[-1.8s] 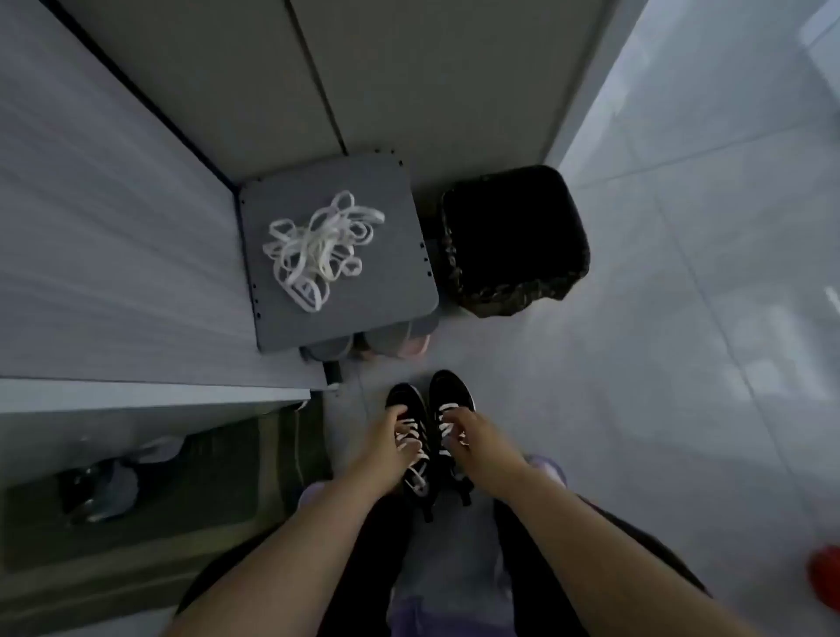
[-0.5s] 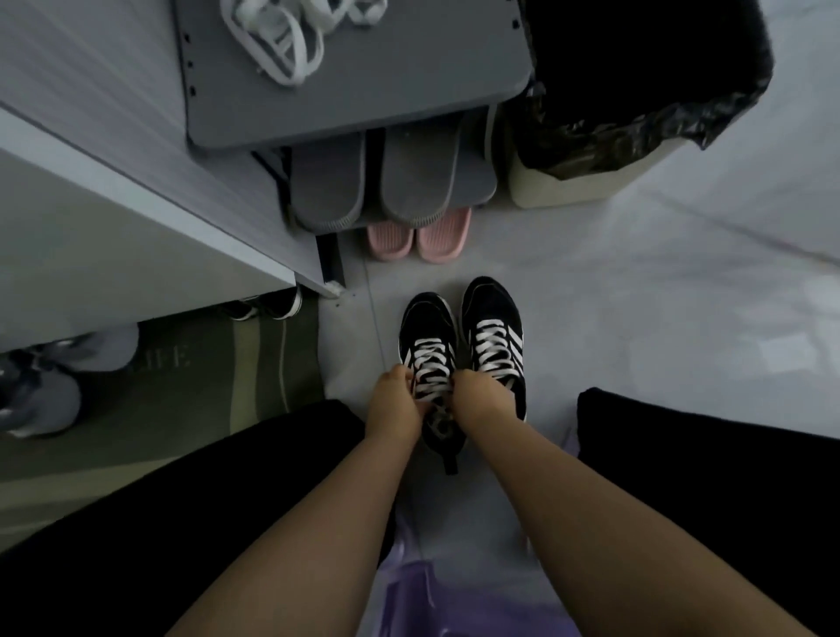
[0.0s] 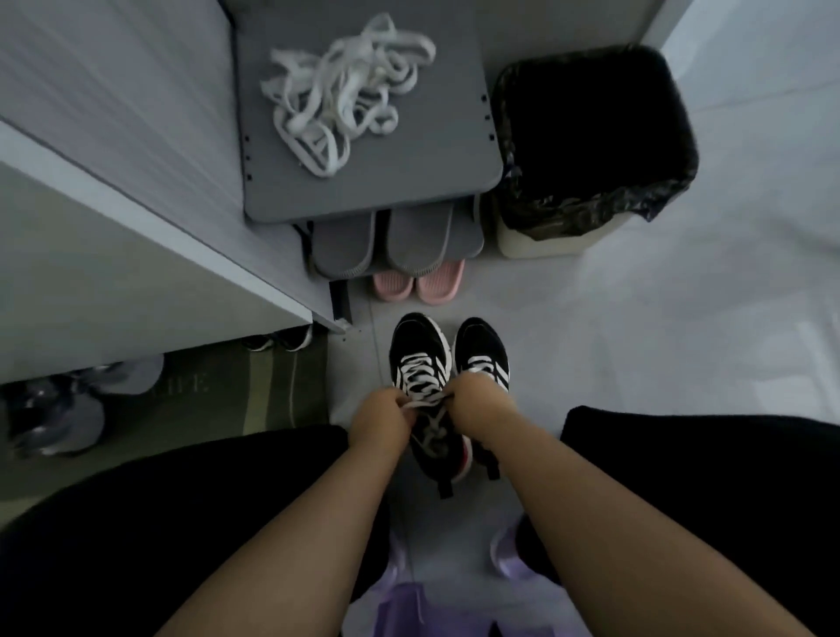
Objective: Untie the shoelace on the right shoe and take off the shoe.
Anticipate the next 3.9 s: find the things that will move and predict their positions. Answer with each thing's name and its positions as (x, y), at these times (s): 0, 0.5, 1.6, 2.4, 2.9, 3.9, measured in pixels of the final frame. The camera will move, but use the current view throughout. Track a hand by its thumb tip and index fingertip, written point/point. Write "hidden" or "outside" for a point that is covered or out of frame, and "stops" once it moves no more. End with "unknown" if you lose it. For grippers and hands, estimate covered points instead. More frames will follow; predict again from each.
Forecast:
black sneaker with white stripes: (429, 397) (460, 482) (385, 551) outside outside (396, 557)
white shoelace: (421, 385) (460, 482) (390, 563) outside outside (394, 563)
left hand: (418, 405)/(412, 407) (459, 544)/(440, 528) (248, 586)/(239, 550) (297, 577)/(293, 634) unknown
right hand: (453, 402)/(444, 398) (519, 542)/(496, 548) (548, 571)/(579, 578) outside (758, 634)/outside (400, 624)/(438, 592)

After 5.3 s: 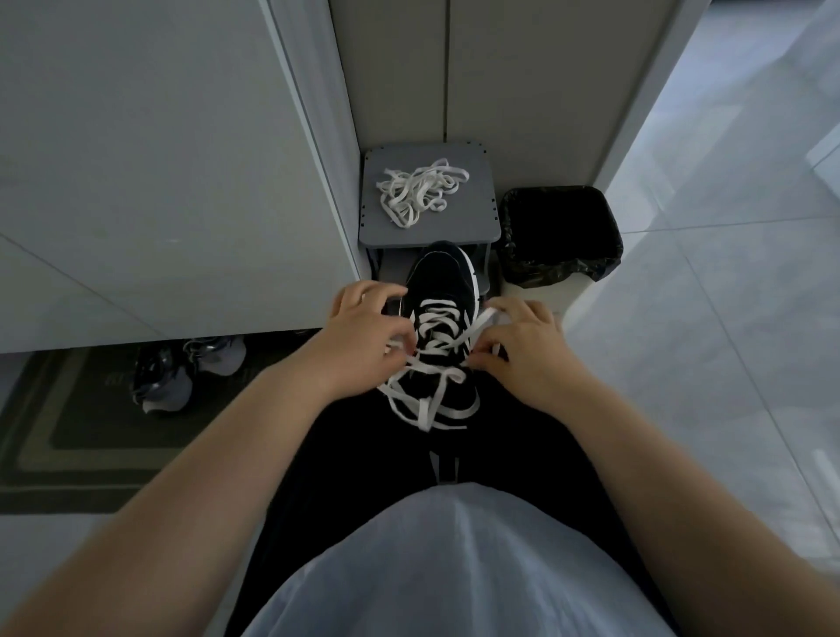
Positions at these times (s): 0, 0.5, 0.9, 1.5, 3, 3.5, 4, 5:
white shoelace: (434, 355) (429, 347) (451, 341) (423, 335) (430, 358) (448, 356) (449, 354) (435, 340)
left hand: (403, 345)/(415, 356) (285, 233)/(291, 245) (424, 361)/(427, 348) (300, 240)/(311, 254) (425, 328)/(420, 327) (379, 316)/(411, 320) (399, 313)/(397, 318) (235, 222)/(242, 230)
right hand: (468, 353)/(473, 353) (469, 357)/(452, 340) (572, 259)/(562, 266) (472, 350)/(474, 359) (439, 328)/(439, 334) (477, 326)/(469, 322) (512, 291)/(505, 297) (624, 243)/(635, 248)

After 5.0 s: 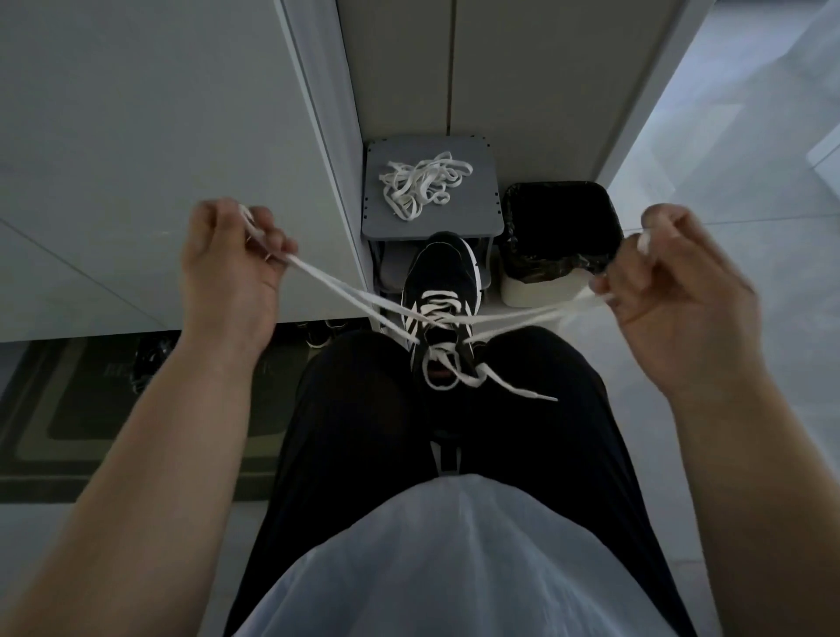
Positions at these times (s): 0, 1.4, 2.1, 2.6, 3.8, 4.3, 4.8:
left hand: (242, 210)/(250, 218) (406, 323)/(399, 326) (407, 344)/(422, 321) (439, 323)/(426, 319) (421, 319)/(413, 318) (419, 307)/(419, 301) (260, 214)/(267, 216)
right hand: (633, 235)/(644, 240) (503, 289)/(507, 308) (478, 306)/(478, 319) (442, 317)/(449, 317) (487, 292)/(485, 292) (460, 311)/(456, 307) (585, 215)/(583, 230)

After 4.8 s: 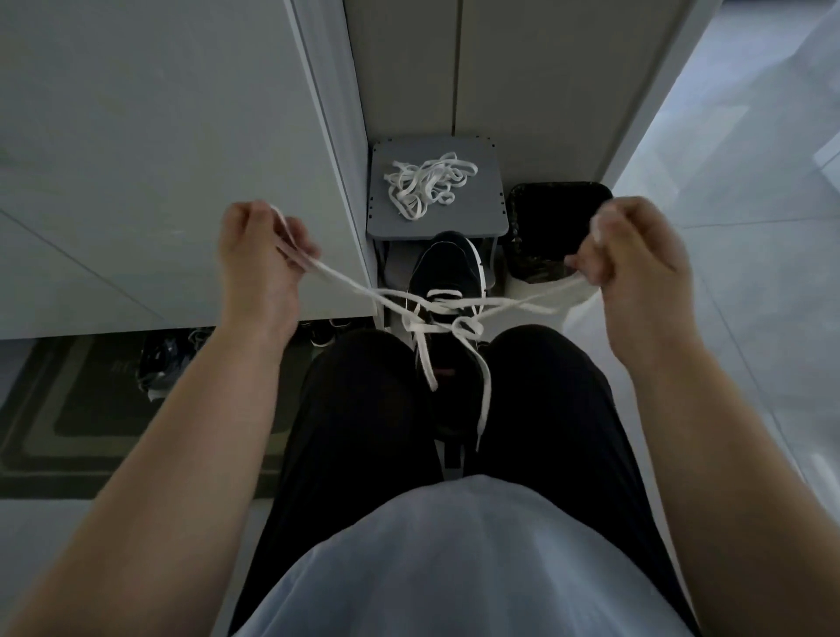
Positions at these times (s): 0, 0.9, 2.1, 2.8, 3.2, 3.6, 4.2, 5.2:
white shoelace: (445, 315) (448, 316) (458, 335) (456, 349) (448, 354) (449, 344) (450, 345) (452, 317)
left hand: (269, 212)/(276, 214) (358, 214)/(362, 227) (454, 342)/(433, 313) (439, 305)/(434, 304) (428, 287)/(436, 289) (391, 304)/(384, 303) (422, 306)/(412, 305) (247, 209)/(262, 207)
right hand: (592, 214)/(590, 228) (517, 271)/(515, 269) (467, 304)/(470, 283) (449, 300)/(461, 297) (450, 287)/(453, 291) (479, 280)/(496, 280) (492, 280)/(491, 285) (617, 223)/(617, 226)

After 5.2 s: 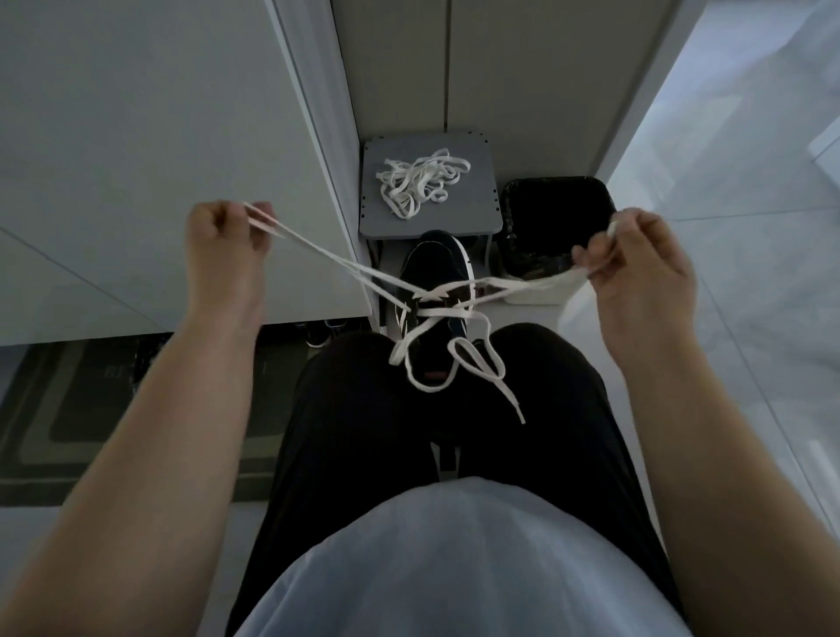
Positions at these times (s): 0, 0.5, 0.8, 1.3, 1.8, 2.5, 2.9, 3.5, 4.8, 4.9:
white shoelace: (445, 319) (447, 334) (453, 324) (449, 317) (435, 299) (433, 352) (430, 354) (470, 309) (514, 176) (531, 152)
left hand: (234, 212)/(249, 210) (419, 301)/(411, 299) (398, 281)/(404, 286) (417, 301)/(410, 300) (350, 168)/(371, 192) (441, 362)/(425, 341) (424, 275)/(433, 248) (449, 241)/(441, 271) (518, 69)/(525, 106) (528, 66)/(530, 91)
right hand: (611, 221)/(611, 225) (461, 301)/(463, 301) (515, 240)/(504, 249) (462, 305)/(464, 307) (630, 205)/(650, 226) (439, 286)/(441, 289) (438, 269)/(435, 270) (574, 116)/(558, 108) (456, 191)/(440, 201) (488, 150)/(473, 178)

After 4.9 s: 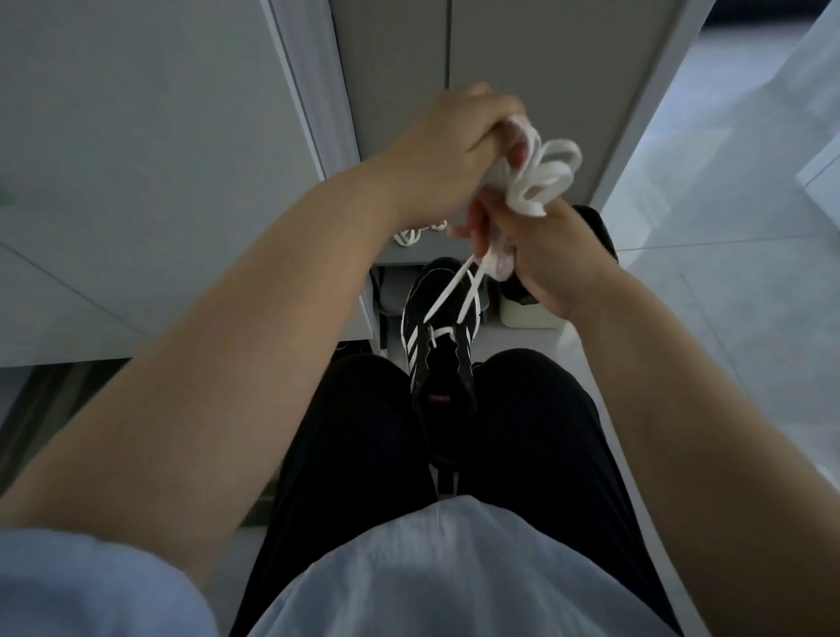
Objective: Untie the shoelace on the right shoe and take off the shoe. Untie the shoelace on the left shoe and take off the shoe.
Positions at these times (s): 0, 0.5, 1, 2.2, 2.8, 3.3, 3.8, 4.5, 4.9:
black sneaker with white stripes: (440, 363) (439, 361) (440, 364) (440, 376) (434, 387) (429, 373) (429, 373) (429, 373) hidden
black sneaker with white stripes: hidden hidden hidden (482, 416) (482, 416) (482, 416) (482, 415) (462, 395) (448, 389)
white shoelace: (518, 194) (538, 190) (616, 113) (551, 303) (559, 255) hidden hidden hidden hidden
left hand: (514, 119)/(517, 140) (423, 284)/(428, 309) (466, 323)/(473, 313) (417, 364)/(412, 359) (428, 389)/(419, 407) (459, 389)/(453, 370) (468, 428)/(459, 410) (450, 383)/(443, 382) (440, 402)/(433, 412)
right hand: (479, 192)/(465, 217) (509, 175)/(481, 201) (596, 73)/(564, 95) (538, 306)/(544, 321) (555, 250)/(549, 252) (541, 286)/(536, 284) (488, 432)/(497, 434) (480, 387)/(488, 393) (465, 410)/(468, 416)

